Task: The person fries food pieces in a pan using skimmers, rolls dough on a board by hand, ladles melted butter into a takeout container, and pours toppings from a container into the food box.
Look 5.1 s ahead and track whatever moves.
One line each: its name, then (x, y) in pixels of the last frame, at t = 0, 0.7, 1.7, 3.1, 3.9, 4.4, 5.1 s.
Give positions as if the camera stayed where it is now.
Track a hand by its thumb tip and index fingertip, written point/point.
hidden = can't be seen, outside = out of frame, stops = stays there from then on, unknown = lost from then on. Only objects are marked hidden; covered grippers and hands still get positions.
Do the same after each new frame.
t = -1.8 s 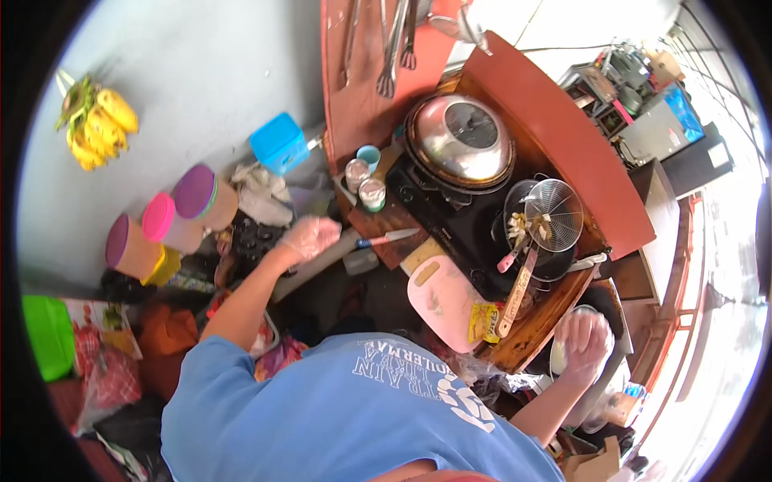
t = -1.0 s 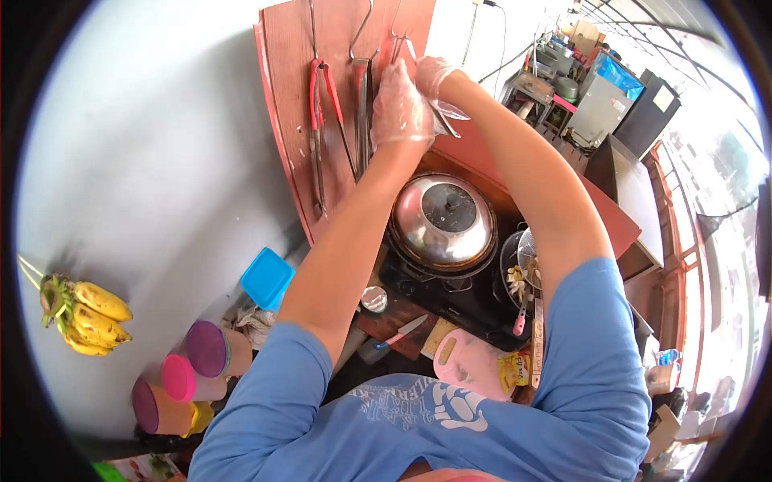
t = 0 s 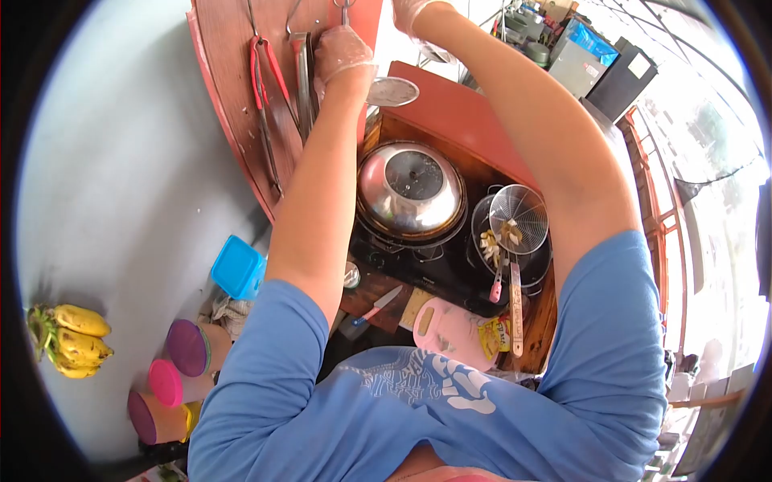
small flat fine-mesh skimmer: (390, 92) (366, 93) (371, 101) (431, 92) (341, 255) (350, 264) (412, 255)
small steel bowl sieve: (432, 51) (475, 146) (529, 196) (548, 157) (387, 83) (388, 89) (353, 85)
left hand: (354, 47)/(345, 47) (352, 33)/(344, 32) (377, 35)/(359, 39) (395, 32)/(383, 30) (320, 230)/(316, 228) (332, 241)/(328, 237) (424, 225)/(412, 226)
right hand: (406, 11)/(408, 9) (457, 110)/(460, 107) (520, 161)/(518, 162) (558, 127)/(558, 126) (371, 50)/(375, 44) (365, 56)/(371, 50) (530, 310)/(497, 312)

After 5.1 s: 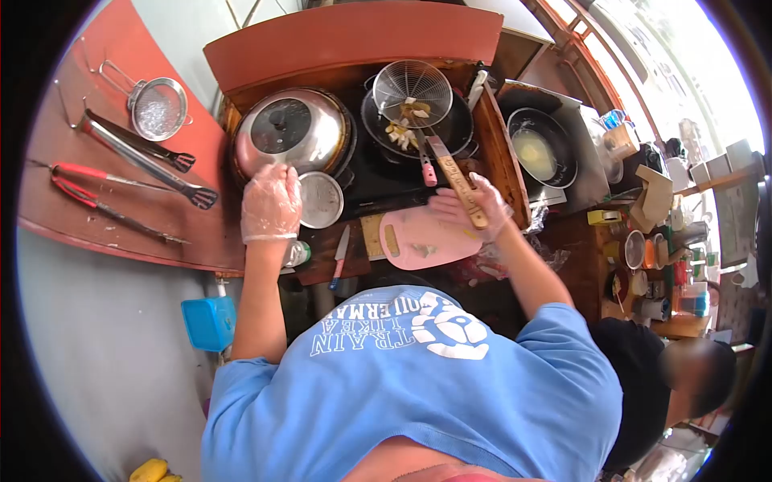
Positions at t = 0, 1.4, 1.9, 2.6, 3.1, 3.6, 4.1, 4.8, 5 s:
small flat fine-mesh skimmer: (317, 200) (396, 93) (438, 119) (436, 107) (432, 111) (435, 122) (438, 125) (436, 110) (428, 107)
large wire spider skimmer with wooden handle: (415, 102) (469, 87) (474, 73) (483, 75) (486, 79) (487, 82) (490, 86) stops
metal spatula with pink handle: (425, 159) (484, 140) (497, 128) (505, 133) (507, 135) (507, 135) (507, 139) stops
left hand: (292, 171)/(286, 179) (393, 106)/(389, 99) (422, 116)/(414, 119) (415, 107)/(415, 107) (411, 115)/(409, 111) (427, 142)/(424, 140) (419, 120)/(413, 124) (417, 113)/(416, 112) (410, 111)/(410, 110)
right hand: (473, 174)/(441, 195) (518, 156)/(507, 148) (539, 144)/(517, 134) (549, 151)/(531, 141) (549, 154)/(538, 146) (550, 154)/(533, 146) (548, 158)/(533, 148) (547, 159)/(532, 152) (545, 159)/(526, 152)

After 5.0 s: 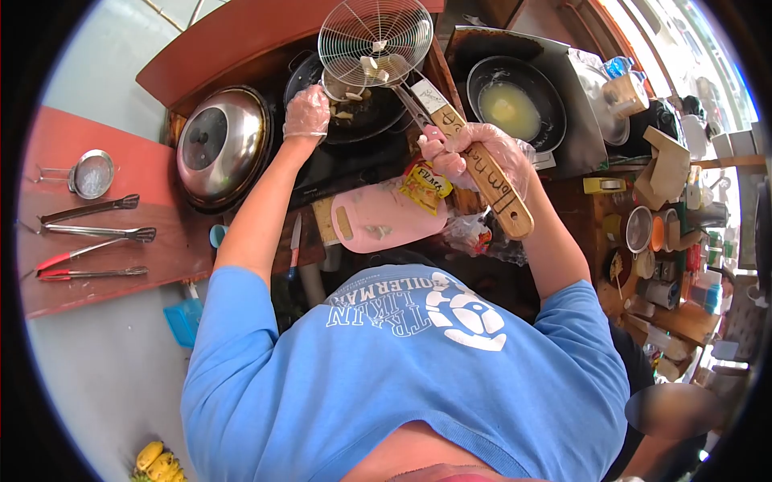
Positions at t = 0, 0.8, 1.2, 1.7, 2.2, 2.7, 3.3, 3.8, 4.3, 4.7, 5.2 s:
small flat fine-mesh skimmer: (343, 82) (342, 85) (362, 113) (363, 95) (353, 90) (379, 102) (340, 90) (339, 88) (378, 104) (338, 85) (312, 98)
large wire spider skimmer with wooden handle: (381, 51) (394, 56) (391, 60) (392, 52) (402, 49) (405, 47) (397, 48) (406, 49) (406, 50) (395, 48) (379, 49)
left hand: (321, 92)/(321, 90) (337, 96)/(334, 99) (320, 101)/(320, 106) (329, 95)/(329, 105) (362, 109)/(344, 108) (358, 102)/(348, 109) (339, 104)/(325, 105) (360, 113)/(341, 111) (354, 103)/(346, 111) (322, 87)/(315, 96) (331, 110)/(320, 105)

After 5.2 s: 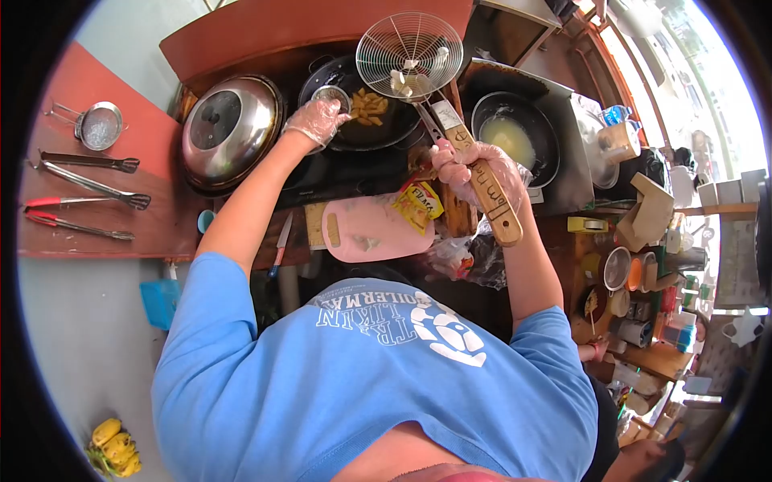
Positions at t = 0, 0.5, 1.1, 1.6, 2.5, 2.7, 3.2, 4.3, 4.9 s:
small flat fine-mesh skimmer: (330, 101) (361, 106) (345, 79) (376, 95) (367, 94) (370, 91) (375, 93) (375, 88) (344, 79)
large wire spider skimmer with wooden handle: (413, 67) (425, 59) (411, 61) (420, 63) (426, 64) (426, 64) (426, 63) (423, 53) (414, 54)
metal spatula with pink handle: (433, 129) (438, 130) (432, 122) (436, 126) (438, 126) (438, 124) (438, 122) (434, 115) (428, 114)
left hand: (346, 117)/(336, 110) (345, 98)/(338, 101) (358, 96)/(344, 92) (360, 86)/(347, 91) (360, 89)/(347, 93) (355, 92)/(348, 94) (363, 101)/(353, 101) (358, 86)/(353, 86) (352, 90)/(337, 88)
right hand: (464, 156)/(454, 146) (469, 159)/(451, 144) (462, 152)/(445, 136) (465, 152)/(457, 143) (466, 154)/(458, 144) (466, 153)/(459, 143) (465, 150)/(457, 140) (460, 141)/(453, 132) (454, 139)/(447, 131)

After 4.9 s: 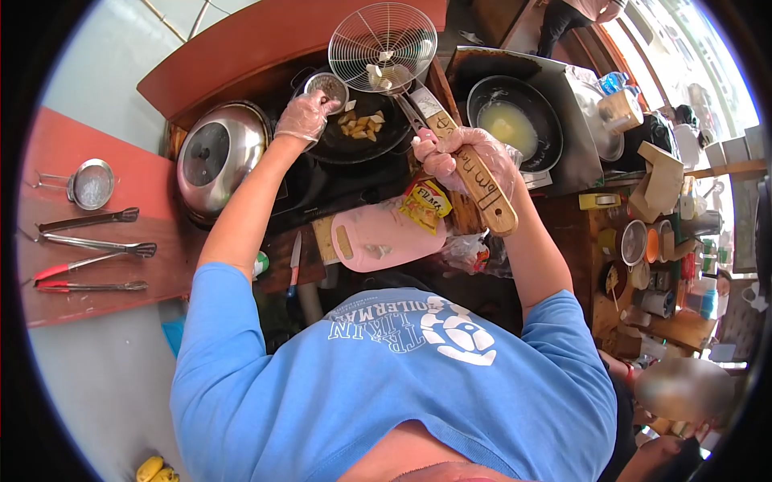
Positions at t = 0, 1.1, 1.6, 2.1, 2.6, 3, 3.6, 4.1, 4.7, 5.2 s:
small flat fine-mesh skimmer: (326, 92) (365, 113) (351, 116) (314, 116) (293, 115) (334, 125) (334, 140) stops
large wire spider skimmer with wooden handle: (388, 58) (393, 57) (397, 67) (382, 81) (375, 106) (371, 102) (358, 96) stops
metal spatula with pink handle: (415, 118) (418, 118) (421, 127) (400, 141) (379, 158) stops
left hand: (336, 102)/(321, 102) (369, 123)/(354, 120) (347, 131)/(335, 131) (322, 132)/(308, 132) (295, 116)/(280, 117) (321, 112)/(310, 117) (318, 126)/(304, 137) (319, 129)/(304, 140) (317, 136)/(307, 143) (318, 143)/(309, 151)
right hand: (446, 144)/(438, 135) (454, 139)/(437, 132) (450, 153)/(440, 144) (418, 174)/(410, 163) (386, 187)/(380, 189) (404, 201)/(387, 201) (442, 183)/(419, 199) (436, 227)/(419, 240) (429, 240)/(413, 247) (441, 238)/(426, 246)

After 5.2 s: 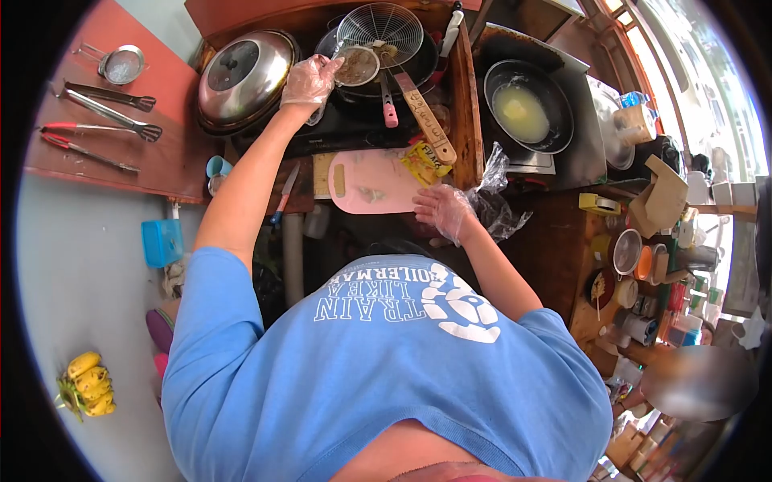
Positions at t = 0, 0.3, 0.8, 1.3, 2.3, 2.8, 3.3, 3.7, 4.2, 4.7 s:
small flat fine-mesh skimmer: (355, 65) (360, 65) (372, 62) (366, 49) (320, 45) (343, 48) (324, 96) (339, 166) (323, 149) (323, 149)
large wire spider skimmer with wooden handle: (384, 42) (384, 42) (384, 42) (384, 42) (386, 42) (401, 49) (396, 48) (391, 46) (397, 46) (416, 25)
metal spatula with pink handle: (387, 98) (387, 98) (387, 98) (387, 98) (387, 98) (387, 98) (387, 98) (387, 98) (387, 98) (359, 73)
left hand: (340, 61)/(329, 70) (342, 67)/(331, 75) (342, 68)/(329, 75) (337, 52)/(327, 57) (314, 43)/(304, 49) (339, 44)/(327, 51) (313, 77)/(296, 86) (330, 161)/(319, 167) (323, 157)/(293, 131) (352, 91)/(352, 79)
right hand: (435, 186)/(419, 192) (430, 214)/(424, 222) (464, 273)/(470, 282) (454, 268)/(453, 275) (415, 127)/(408, 127) (428, 125)/(422, 126) (448, 124)/(442, 131) (447, 121)/(435, 127) (445, 118)/(434, 123) (444, 110)/(443, 112)

